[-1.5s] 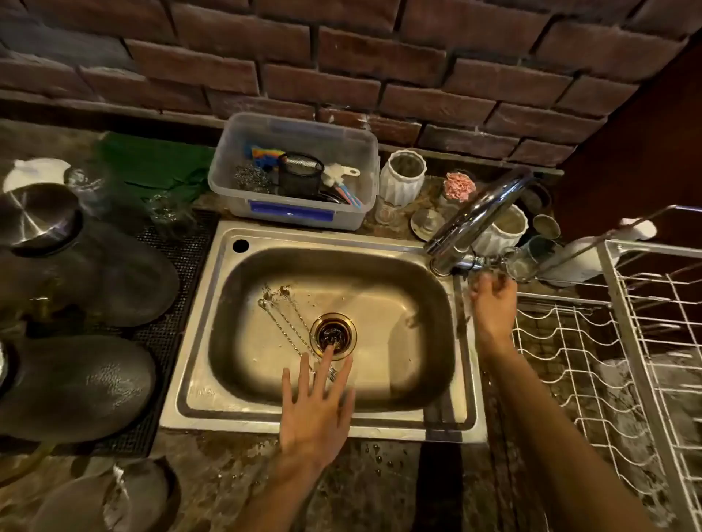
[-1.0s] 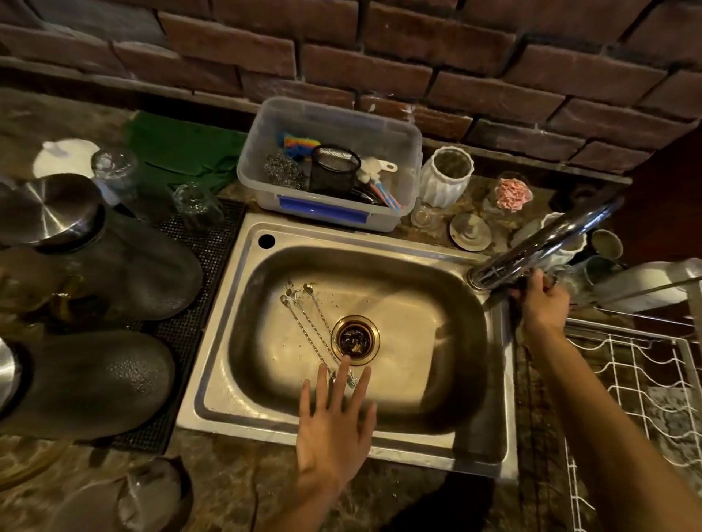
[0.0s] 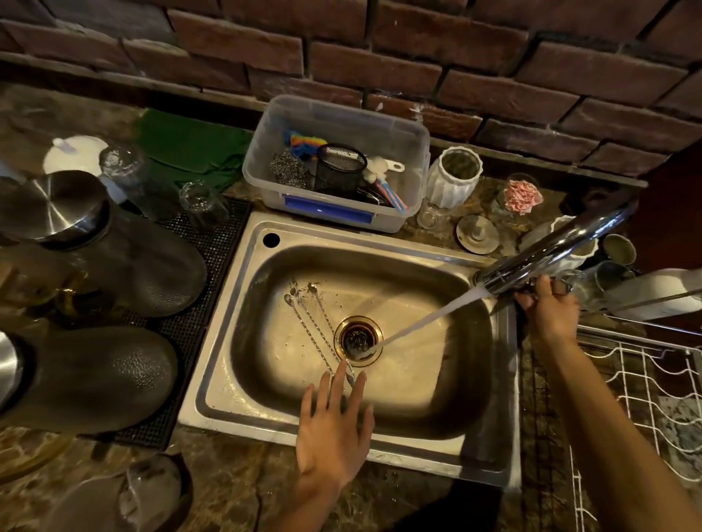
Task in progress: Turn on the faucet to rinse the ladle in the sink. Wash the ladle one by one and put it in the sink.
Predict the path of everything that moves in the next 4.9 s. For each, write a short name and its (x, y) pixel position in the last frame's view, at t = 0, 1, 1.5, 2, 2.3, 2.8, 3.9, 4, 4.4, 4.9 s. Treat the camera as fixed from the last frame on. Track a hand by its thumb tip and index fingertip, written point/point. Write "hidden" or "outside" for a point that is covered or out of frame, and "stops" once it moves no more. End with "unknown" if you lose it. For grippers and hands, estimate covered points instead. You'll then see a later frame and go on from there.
long twisted metal bar spoon: (332, 330) (332, 330) (337, 332) (354, 334) (370, 337) (398, 358) (445, 405) (450, 407) (464, 411) (464, 417)
left hand: (372, 407)/(361, 376) (324, 322)/(330, 322) (333, 318)/(326, 320) (352, 316)/(350, 310) (367, 326)/(367, 310) (396, 329)/(402, 328) (404, 324)/(406, 320) (407, 320)/(407, 319) (417, 319)/(431, 330) (427, 326)/(435, 321)
right hand: (541, 278)/(527, 280) (346, 332)/(343, 334) (345, 343)/(344, 342) (355, 341)/(353, 344) (372, 339)/(369, 349) (398, 361)/(397, 382) (449, 422)/(441, 434) (460, 424)/(447, 433) (479, 440)/(469, 450) (469, 436)/(464, 441)

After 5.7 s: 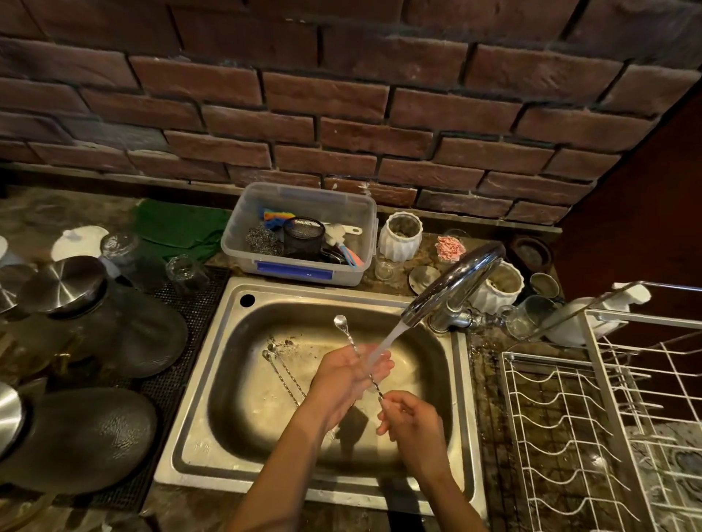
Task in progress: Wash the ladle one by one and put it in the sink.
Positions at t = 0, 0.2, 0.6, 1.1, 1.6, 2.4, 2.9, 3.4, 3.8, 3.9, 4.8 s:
long twisted metal bar spoon: (376, 387) (370, 367) (353, 337) (350, 324) (339, 311) (358, 346) (380, 397) (388, 425) (394, 441) (390, 439) (346, 372)
left hand: (378, 362)/(383, 352) (385, 368)/(386, 355) (361, 338)/(373, 330) (354, 315)/(364, 309) (338, 296)/(347, 293) (370, 356)/(377, 351) (368, 373)/(379, 369) (364, 381)/(376, 381) (360, 377)/(370, 379) (358, 377)/(369, 378) (352, 375)/(357, 373)
right hand: (384, 403)/(377, 406) (380, 385)/(372, 392) (361, 363)/(360, 371) (364, 370)/(356, 364) (371, 352)/(351, 351) (384, 397)/(372, 394) (396, 424)/(383, 422) (409, 459)/(398, 465) (418, 479)/(400, 486) (413, 473)/(401, 474) (348, 385)/(348, 395)

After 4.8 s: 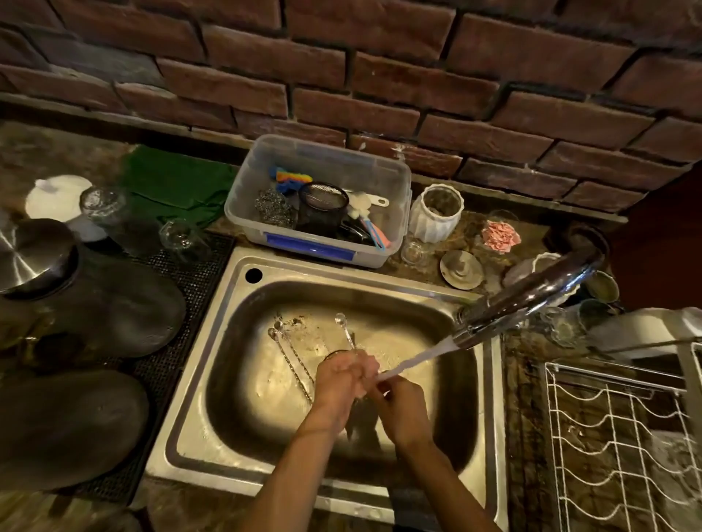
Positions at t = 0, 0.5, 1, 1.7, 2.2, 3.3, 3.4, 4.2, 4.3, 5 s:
long twisted metal bar spoon: (366, 376) (383, 379) (396, 382) stops
long twisted metal bar spoon: (305, 369) (305, 369) (305, 369) (308, 370) (325, 371) (369, 389) (371, 390) (382, 397) (384, 398) (393, 414)
left hand: (370, 373)/(375, 371) (334, 376)/(334, 367) (307, 383)/(306, 369) (279, 387)/(287, 374) (316, 385)/(317, 375) (375, 371)/(374, 369) (373, 372)/(373, 367) (371, 359)/(376, 352) (374, 357)/(377, 350) (357, 341)/(375, 343)

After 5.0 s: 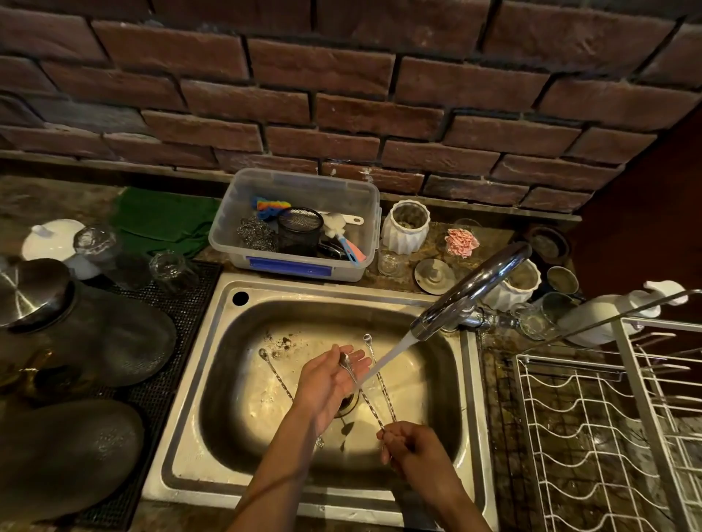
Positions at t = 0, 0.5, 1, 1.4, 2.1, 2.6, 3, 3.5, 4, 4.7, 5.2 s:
long twisted metal bar spoon: (375, 415) (383, 427) (383, 430) (388, 424) (393, 439) (391, 434) (399, 435) (378, 412) (356, 373) (350, 358) (327, 339)
left hand: (338, 349)/(355, 351) (353, 368)/(362, 365) (349, 366)/(362, 366) (356, 366)/(370, 364) (356, 368)/(373, 374) (357, 373)/(372, 376) (371, 376)/(380, 372) (370, 370)/(381, 367) (364, 367)/(379, 363) (341, 334)/(353, 328) (316, 318)/(330, 310)
right hand: (385, 435)/(375, 443) (394, 447)/(385, 463) (396, 452)/(386, 464) (404, 452)/(394, 461) (409, 464)/(398, 474) (412, 467)/(405, 477) (411, 467)/(410, 471) (388, 435)/(381, 444) (368, 403)/(357, 400) (374, 357)/(352, 368) (377, 350)/(344, 373)

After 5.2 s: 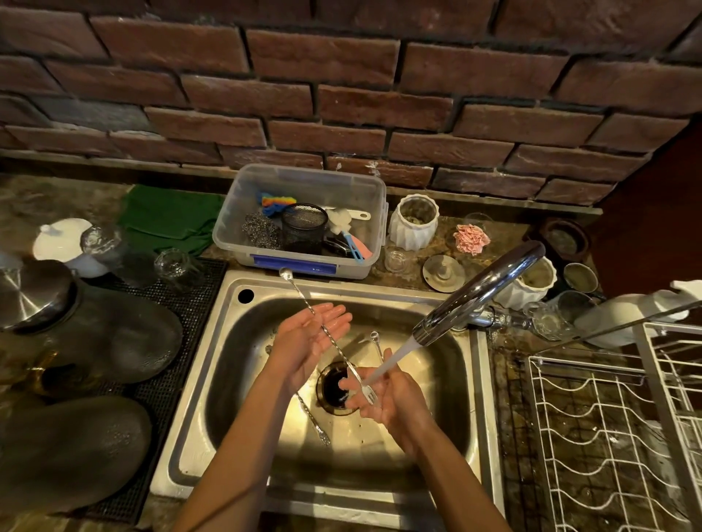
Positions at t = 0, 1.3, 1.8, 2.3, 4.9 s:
long twisted metal bar spoon: (331, 339) (360, 384) (377, 408) (386, 432) (393, 392)
left hand: (320, 318)/(334, 309) (358, 370)/(369, 368) (369, 394)/(376, 379) (366, 395)/(375, 383) (293, 390)/(293, 393)
right hand: (382, 351)/(349, 374) (383, 419)/(374, 410) (405, 452)/(393, 446) (418, 488)/(405, 476) (360, 393)/(357, 391)

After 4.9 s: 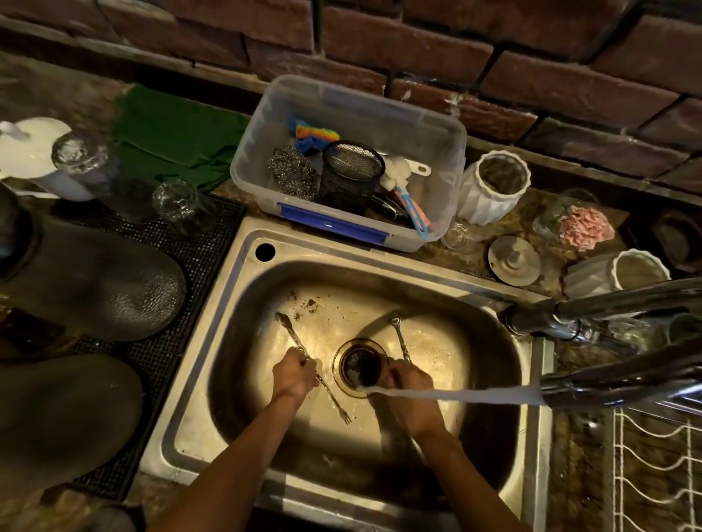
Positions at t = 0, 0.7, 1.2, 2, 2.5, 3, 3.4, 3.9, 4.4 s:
long twisted metal bar spoon: (314, 370) (346, 367) (374, 375) (396, 410) (411, 429) (423, 434) (431, 439) (437, 453) (439, 476)
left hand: (308, 363)/(307, 366) (344, 358)/(345, 359) (369, 368)/(378, 359) (386, 374)/(395, 373) (390, 380)/(394, 366) (386, 352)/(398, 353) (388, 347)/(402, 352) (400, 365)/(408, 364) (407, 384)/(405, 376)
right hand: (387, 384)/(382, 379) (357, 377)/(349, 393) (377, 388)/(371, 417) (407, 429)/(398, 460) (422, 456)/(411, 453) (435, 466)/(422, 464) (442, 471)/(429, 471) (451, 490)/(443, 496) (456, 530)/(457, 529)

